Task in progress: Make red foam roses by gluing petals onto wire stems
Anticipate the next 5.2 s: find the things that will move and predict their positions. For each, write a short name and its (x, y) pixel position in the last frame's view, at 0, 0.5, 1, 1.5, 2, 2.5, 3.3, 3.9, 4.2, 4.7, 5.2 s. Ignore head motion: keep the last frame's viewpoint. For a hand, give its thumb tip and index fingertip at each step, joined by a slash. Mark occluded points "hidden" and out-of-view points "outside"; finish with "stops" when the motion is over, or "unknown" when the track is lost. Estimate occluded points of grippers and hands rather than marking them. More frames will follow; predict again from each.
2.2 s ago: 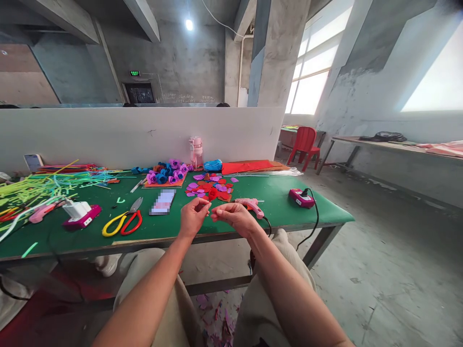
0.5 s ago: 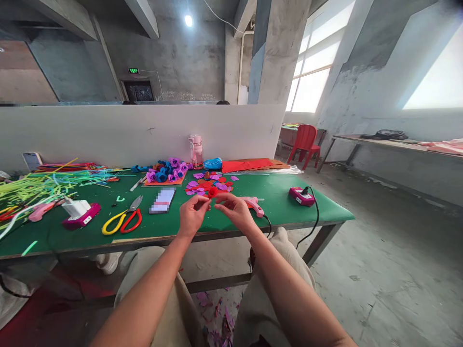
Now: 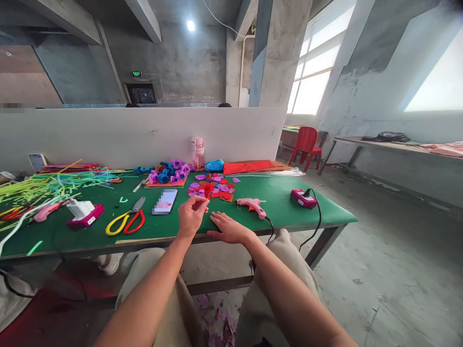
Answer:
red rose bud on wire stem: (208, 191) (215, 191) (217, 192) (221, 193) (228, 184) (206, 172) (212, 176) stops
left hand: (209, 201)/(207, 202) (216, 203)/(214, 205) (219, 204)/(216, 208) (222, 206)/(220, 208) (224, 209)/(222, 207) (210, 184)/(208, 190) (212, 184)/(215, 185) stops
right hand: (208, 234)/(207, 219) (221, 206)/(218, 200) (217, 207)/(216, 202) (220, 205)/(221, 205) (229, 199)/(229, 198) (208, 183)/(208, 186) (216, 185)/(214, 188) (213, 188)/(213, 191) (212, 188)/(212, 191) stops

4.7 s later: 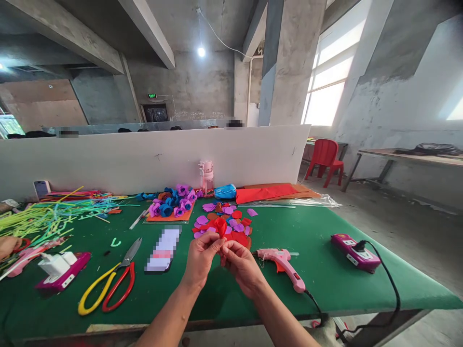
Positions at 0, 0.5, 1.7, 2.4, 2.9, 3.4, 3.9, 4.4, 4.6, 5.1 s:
red rose bud on wire stem: (221, 227) (222, 227) (193, 213) (199, 213) (208, 217) (216, 221) (199, 217) (199, 214) (202, 215) (203, 218)
pink hot glue gun: (281, 258) (281, 258) (293, 242) stops
left hand: (224, 239)/(223, 247) (225, 242)/(225, 246) (199, 228)/(199, 228) (202, 229)/(203, 230) (209, 233)/(210, 233) (213, 233)/(213, 235) (207, 233)/(206, 233) (201, 229)/(201, 230) (203, 230)/(203, 232) (211, 233)/(211, 233)
right hand: (225, 248)/(224, 250) (223, 249)/(221, 249) (300, 250)/(307, 256) (245, 233)/(247, 234) (249, 231)/(250, 233) (239, 240)/(238, 244) (202, 268)/(201, 299) (246, 230)/(246, 230) (244, 233)/(245, 234) (240, 229)/(244, 231)

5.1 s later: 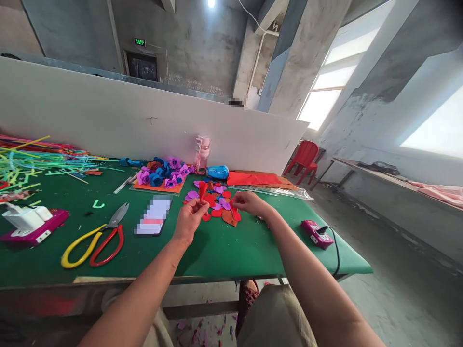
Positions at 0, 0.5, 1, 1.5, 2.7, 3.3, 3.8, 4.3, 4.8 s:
red rose bud on wire stem: (203, 190) (212, 199) (215, 199) (220, 203) hidden hidden hidden hidden hidden
red foam petal: (236, 214) (221, 221) (226, 221) (226, 230) (214, 240) stops
pink hot glue gun: (275, 222) (275, 222) (275, 222) (276, 219) (241, 226) (234, 234) stops
left hand: (211, 204)/(208, 205) (223, 217)/(218, 218) (224, 218)/(220, 218) (229, 225)/(221, 225) (212, 233)/(212, 234) stops
right hand: (234, 205)/(236, 207) (228, 213)/(226, 218) (226, 225)/(232, 226) (274, 218)/(272, 222) (247, 235)/(248, 241) (238, 243)/(240, 249) stops

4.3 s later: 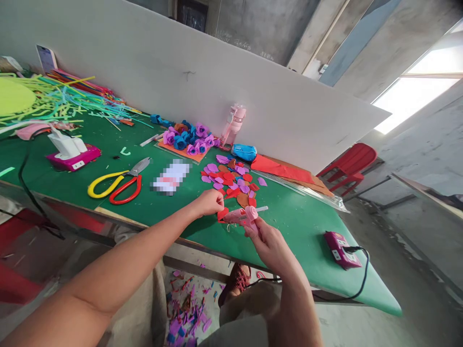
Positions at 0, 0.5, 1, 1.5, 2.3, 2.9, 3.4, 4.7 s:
right hand: (248, 226)/(249, 235) (250, 227)/(251, 234) (253, 226)/(252, 234) (255, 226)/(256, 234) (258, 226)/(258, 235) (252, 226)/(250, 232) (256, 226)/(256, 235) (256, 226)/(256, 235)

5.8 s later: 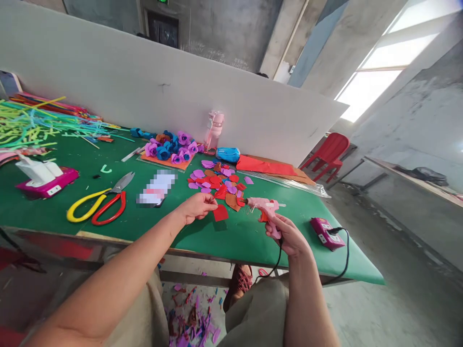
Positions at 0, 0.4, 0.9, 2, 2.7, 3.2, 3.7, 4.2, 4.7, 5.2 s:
red rose bud on wire stem: hidden (219, 185) (217, 180) (232, 180) (225, 176) (241, 187) (244, 188) stops
red foam petal: (221, 213) (222, 206) (217, 203) (250, 188) (252, 189) (253, 194) stops
pink hot glue gun: (266, 207) (271, 209) (273, 214) stops
left hand: (222, 207)/(215, 206) (221, 201)/(214, 200) (218, 196)/(212, 197) (231, 194)/(230, 197) (230, 195)/(230, 195) (243, 204)/(239, 206) (243, 203)/(239, 207) stops
right hand: (268, 215)/(265, 217) (270, 211)/(275, 226) (240, 196)/(233, 199) (257, 188)/(246, 192) (260, 188)/(245, 194) (259, 190)/(255, 207) (262, 189)/(247, 199) (261, 189)/(245, 199) (262, 189)/(245, 198) (257, 190)/(246, 197)

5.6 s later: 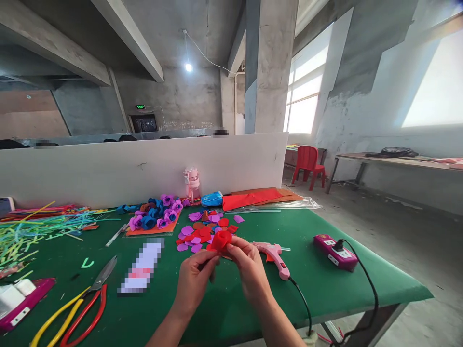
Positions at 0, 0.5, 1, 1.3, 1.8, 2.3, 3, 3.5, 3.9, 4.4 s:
red rose bud on wire stem: (221, 240) (219, 239) (222, 240) (223, 240) (221, 240) (213, 235) (220, 231) (208, 239) stops
red foam petal: (224, 242) (223, 241) (226, 242) (227, 242) (227, 242) (215, 236) (222, 232) (209, 240) stops
left hand: (220, 257)/(223, 257) (219, 255)/(223, 263) (221, 257)/(225, 261) (222, 258)/(225, 265) (221, 256)/(223, 265) (217, 251)/(222, 255) (211, 251)/(215, 250) (206, 247)/(211, 248) (205, 247)/(210, 245) (206, 247)/(208, 239)
right hand: (226, 244)/(220, 239) (226, 243)/(218, 237) (231, 236)/(221, 245) (232, 236)/(221, 242) (234, 234)/(222, 238) (213, 251)/(212, 254) (221, 244)/(219, 245) (212, 252)/(209, 254) stops

